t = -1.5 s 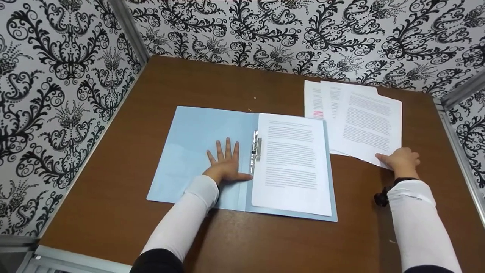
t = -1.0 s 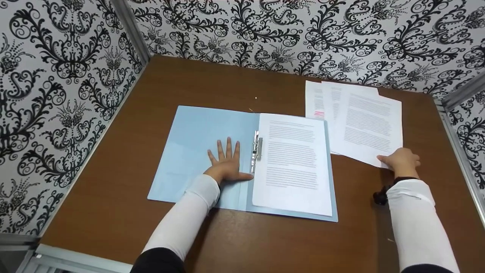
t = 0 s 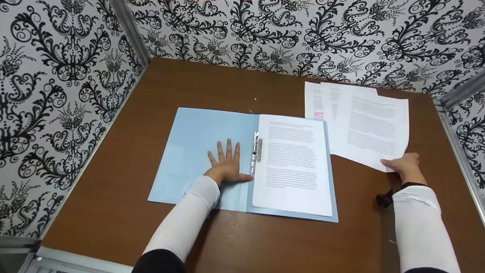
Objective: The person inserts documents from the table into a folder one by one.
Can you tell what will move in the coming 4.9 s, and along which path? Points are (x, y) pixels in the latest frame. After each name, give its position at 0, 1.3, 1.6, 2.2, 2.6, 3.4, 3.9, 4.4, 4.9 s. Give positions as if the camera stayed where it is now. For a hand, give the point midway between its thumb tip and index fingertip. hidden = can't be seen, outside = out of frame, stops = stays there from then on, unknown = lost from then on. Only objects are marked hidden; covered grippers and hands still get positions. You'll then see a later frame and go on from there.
white printed sheet: (373, 131) (381, 136) (400, 128) (376, 125) (355, 123) (308, 149) (299, 157) (294, 161) (293, 161)
right hand: (399, 160) (418, 174) (425, 173) unknown

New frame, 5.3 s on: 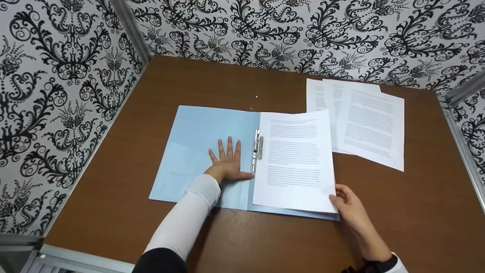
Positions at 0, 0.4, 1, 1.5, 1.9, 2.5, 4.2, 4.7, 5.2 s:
right hand: (333, 193) (333, 192) (337, 189) (367, 165) (391, 145) (395, 157) (401, 161) unknown

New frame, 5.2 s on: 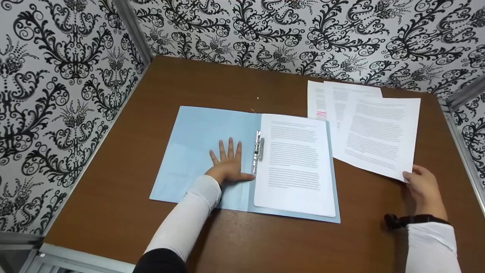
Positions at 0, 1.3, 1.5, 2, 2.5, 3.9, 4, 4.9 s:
white printed sheet: (378, 136) (368, 125) (356, 128) (323, 146) (303, 157) (295, 161) stops
right hand: (409, 171) (392, 174) (383, 177) (356, 188) (342, 195) (333, 197) (333, 197) (348, 192)

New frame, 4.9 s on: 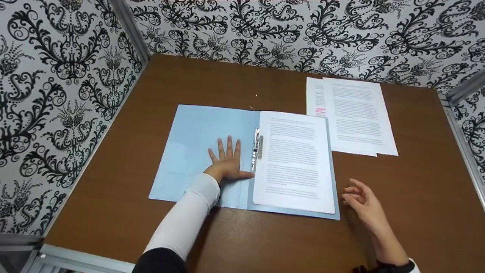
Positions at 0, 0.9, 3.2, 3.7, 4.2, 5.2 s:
white printed sheet: (357, 116) (357, 115) (380, 124) (398, 118) (394, 115) (314, 148)
right hand: (348, 189) (393, 142) (422, 162) (433, 161) (414, 163) (352, 189)

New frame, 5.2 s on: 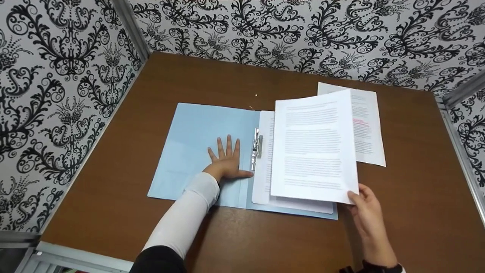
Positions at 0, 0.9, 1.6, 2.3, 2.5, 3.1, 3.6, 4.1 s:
white printed sheet: (314, 148) (294, 159) stops
printed sheet with pink highlighting: (365, 125) (365, 125) (365, 125) (365, 125) (365, 125) (365, 125) (349, 121) (349, 123)
right hand: (350, 190) (329, 197) (330, 193) (341, 189) (355, 176) (377, 150) stops

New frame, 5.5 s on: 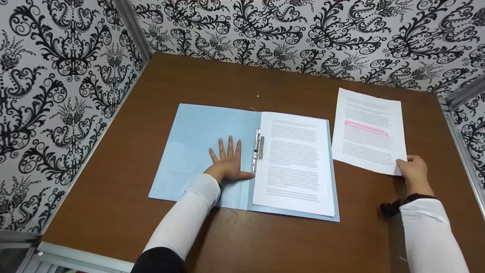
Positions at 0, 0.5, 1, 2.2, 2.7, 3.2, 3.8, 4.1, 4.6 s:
printed sheet with pink highlighting: (368, 131) (392, 133) (386, 125) (300, 161) (295, 161) stops
right hand: (406, 162) (424, 168) (414, 165) (338, 193) (331, 194) stops

